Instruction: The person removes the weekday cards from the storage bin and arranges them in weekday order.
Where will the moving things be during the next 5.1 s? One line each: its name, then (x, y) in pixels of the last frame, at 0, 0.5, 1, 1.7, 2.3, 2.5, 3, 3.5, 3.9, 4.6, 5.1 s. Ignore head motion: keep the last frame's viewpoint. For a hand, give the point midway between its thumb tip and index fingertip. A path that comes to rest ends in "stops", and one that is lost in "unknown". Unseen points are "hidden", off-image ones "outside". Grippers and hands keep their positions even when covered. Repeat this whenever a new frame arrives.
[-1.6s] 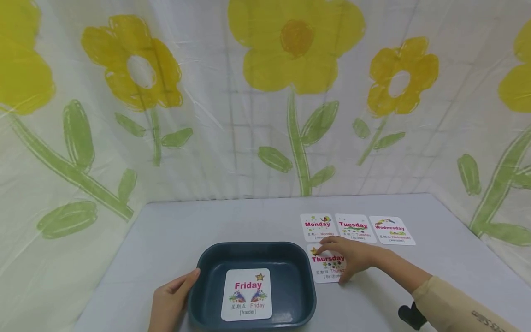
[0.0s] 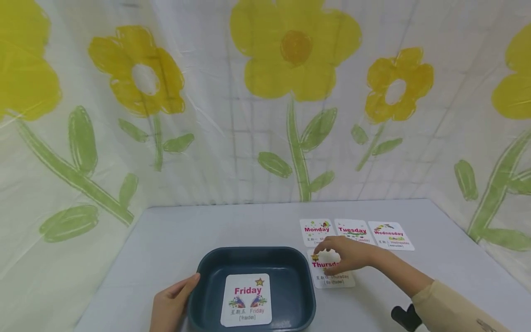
Friday card: (247, 300) (247, 300) (247, 300) (247, 300) (248, 300) (247, 300) (247, 300) (247, 301) (244, 296) (251, 293) (270, 291)
right hand: (316, 264) (301, 263) (276, 277) (248, 293) (239, 306) (241, 308) (242, 308) (242, 309) (239, 304) (248, 302) (267, 300)

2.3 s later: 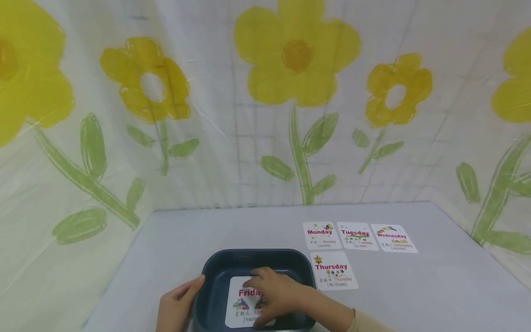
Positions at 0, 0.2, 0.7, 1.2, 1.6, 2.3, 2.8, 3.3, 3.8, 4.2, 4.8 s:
Friday card: (251, 301) (251, 301) (251, 301) (251, 302) (248, 297) (255, 293) (273, 291) (293, 282) (333, 275) (353, 275) (366, 271)
right hand: (243, 306) (245, 309) (246, 308) (246, 310) (243, 305) (252, 302) (270, 300) (291, 292) (333, 286) (352, 287) (366, 282)

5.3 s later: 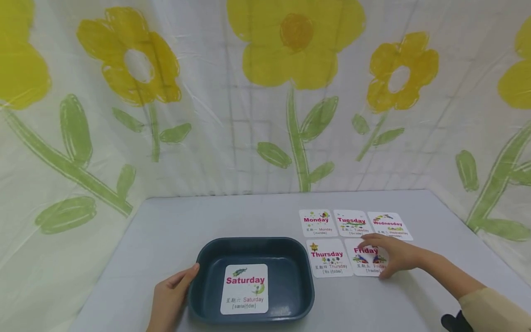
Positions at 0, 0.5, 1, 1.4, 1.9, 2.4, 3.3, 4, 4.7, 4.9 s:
right hand: (365, 265) (363, 265) (372, 266) (375, 268) (348, 266) (317, 264) (262, 275) (241, 290) (237, 296) (237, 297)

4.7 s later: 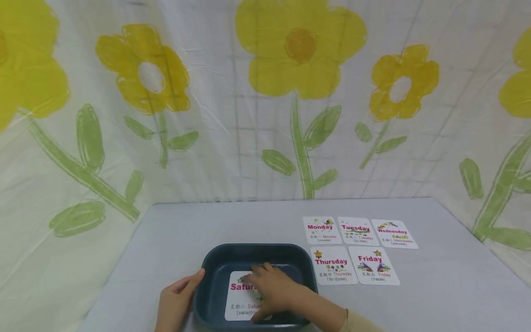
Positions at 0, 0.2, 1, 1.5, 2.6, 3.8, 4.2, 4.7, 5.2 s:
right hand: (241, 302) (242, 302) (238, 305) (238, 302) (233, 307) stops

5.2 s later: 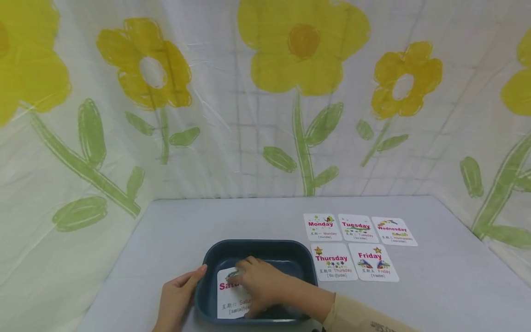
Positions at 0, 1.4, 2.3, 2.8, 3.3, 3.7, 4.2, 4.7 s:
Saturday card: (240, 291) (254, 282) (309, 268) (344, 269) (355, 270) (373, 269) (404, 264) (416, 263)
right hand: (230, 301) (248, 289) (300, 278) (333, 282) (344, 282) (362, 282) (395, 274) (408, 273)

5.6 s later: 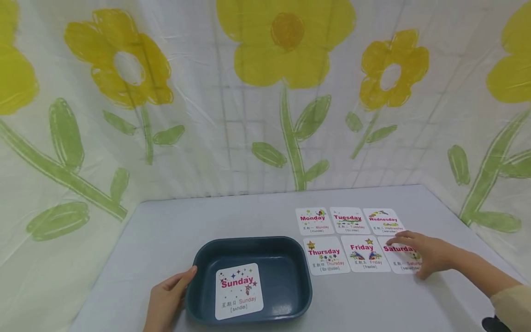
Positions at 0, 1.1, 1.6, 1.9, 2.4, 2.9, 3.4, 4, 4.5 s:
right hand: (399, 263) (383, 274) (348, 278) (318, 285) (274, 286) (241, 295) (228, 300) (223, 299) (222, 301)

